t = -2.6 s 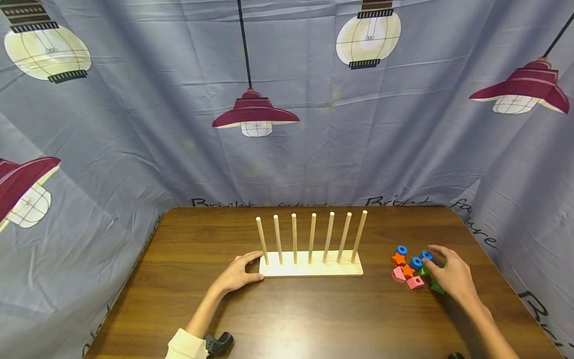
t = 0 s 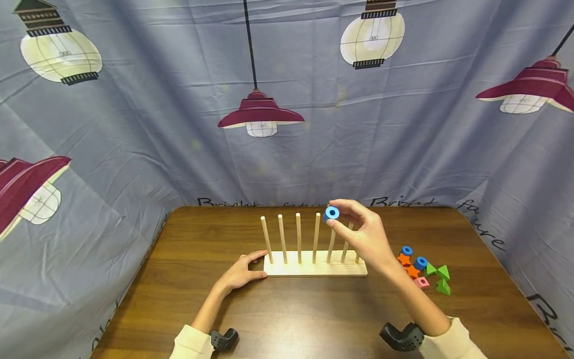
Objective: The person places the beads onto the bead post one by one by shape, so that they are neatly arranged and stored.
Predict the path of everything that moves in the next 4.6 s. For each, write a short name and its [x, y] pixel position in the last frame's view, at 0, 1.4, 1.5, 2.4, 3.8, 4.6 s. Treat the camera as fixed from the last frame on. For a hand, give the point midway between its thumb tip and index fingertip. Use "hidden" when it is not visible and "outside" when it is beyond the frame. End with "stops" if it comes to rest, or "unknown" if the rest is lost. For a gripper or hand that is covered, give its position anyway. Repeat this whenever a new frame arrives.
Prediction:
blue cylindrical bead: [331, 213] [262, 213] [262, 215] [265, 229] [271, 257] [271, 258]
right hand: [335, 214] [263, 213] [263, 214] [269, 226] [274, 257] [275, 258]

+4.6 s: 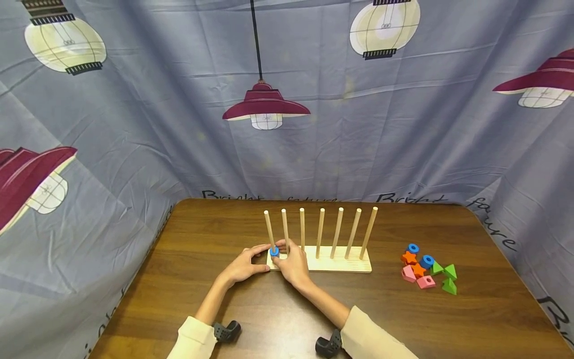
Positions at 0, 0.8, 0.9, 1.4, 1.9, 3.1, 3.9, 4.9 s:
blue cylindrical bead: [427, 261] [427, 261] [427, 261] [427, 261] [427, 261] [424, 258] [419, 231] [333, 207]
right hand: [279, 252] [328, 269] [344, 265] [425, 261] [435, 262] [432, 258] [424, 230] [336, 207]

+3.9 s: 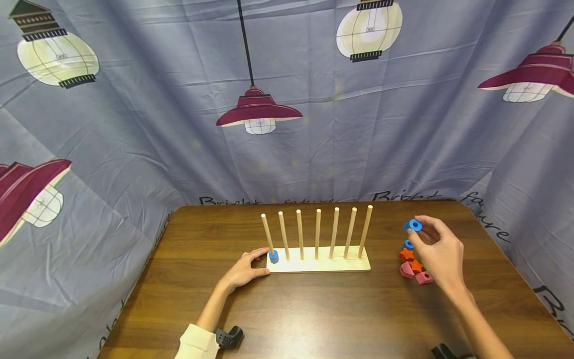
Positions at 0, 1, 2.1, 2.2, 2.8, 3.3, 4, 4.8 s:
blue cylindrical bead: [413, 226] [328, 206] [266, 205] [264, 205] [261, 207] [263, 211] [269, 238] [272, 251]
right hand: [419, 226] [331, 207] [267, 206] [265, 206] [263, 208] [265, 211] [273, 237] [281, 252]

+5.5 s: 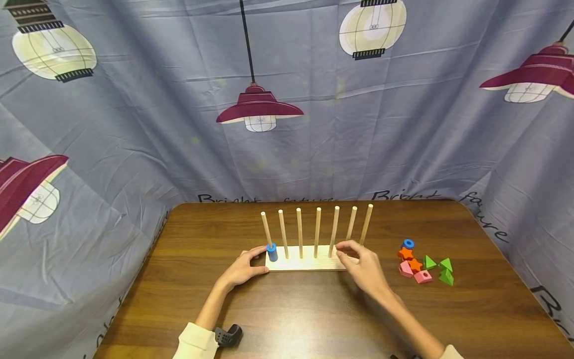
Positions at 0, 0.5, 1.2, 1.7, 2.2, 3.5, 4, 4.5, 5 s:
blue cylindrical bead: [408, 244] [408, 244] [407, 243] [407, 240] [406, 218] [284, 205] [263, 206] [263, 214] [268, 238]
right hand: [343, 251] [415, 239] [416, 243] [413, 239] [411, 217] [285, 207] [264, 207] [266, 214] [272, 237]

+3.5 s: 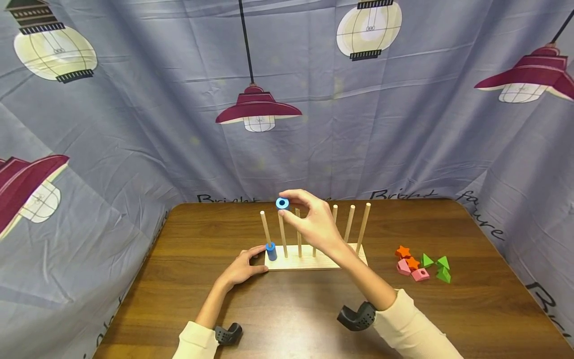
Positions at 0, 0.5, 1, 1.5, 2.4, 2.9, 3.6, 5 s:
blue cylindrical bead: [283, 203] [262, 205] [262, 213] [267, 237] [269, 242] stops
green triangular bead: [443, 262] [443, 262] [443, 262] [443, 262] [443, 262] [443, 262] [443, 262] [444, 251]
right hand: [284, 206] [264, 206] [265, 213] [271, 236] [302, 254] [372, 252] [450, 261] [448, 247]

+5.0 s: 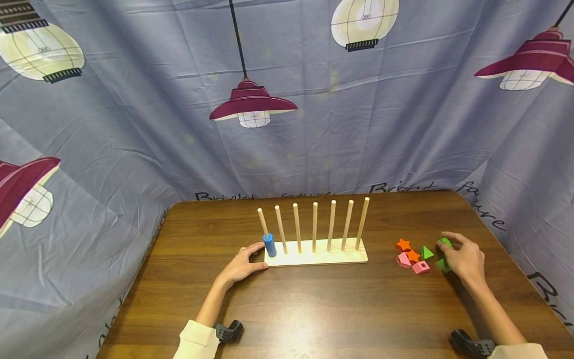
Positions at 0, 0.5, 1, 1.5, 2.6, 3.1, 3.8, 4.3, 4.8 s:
green triangular bead: [444, 243] [428, 234] [387, 219] [326, 208] [278, 209] [282, 228] [286, 246] [286, 251] [286, 252]
right hand: [448, 239] [427, 230] [391, 219] [330, 207] [281, 210] [285, 227] [290, 248] [292, 250] [305, 251]

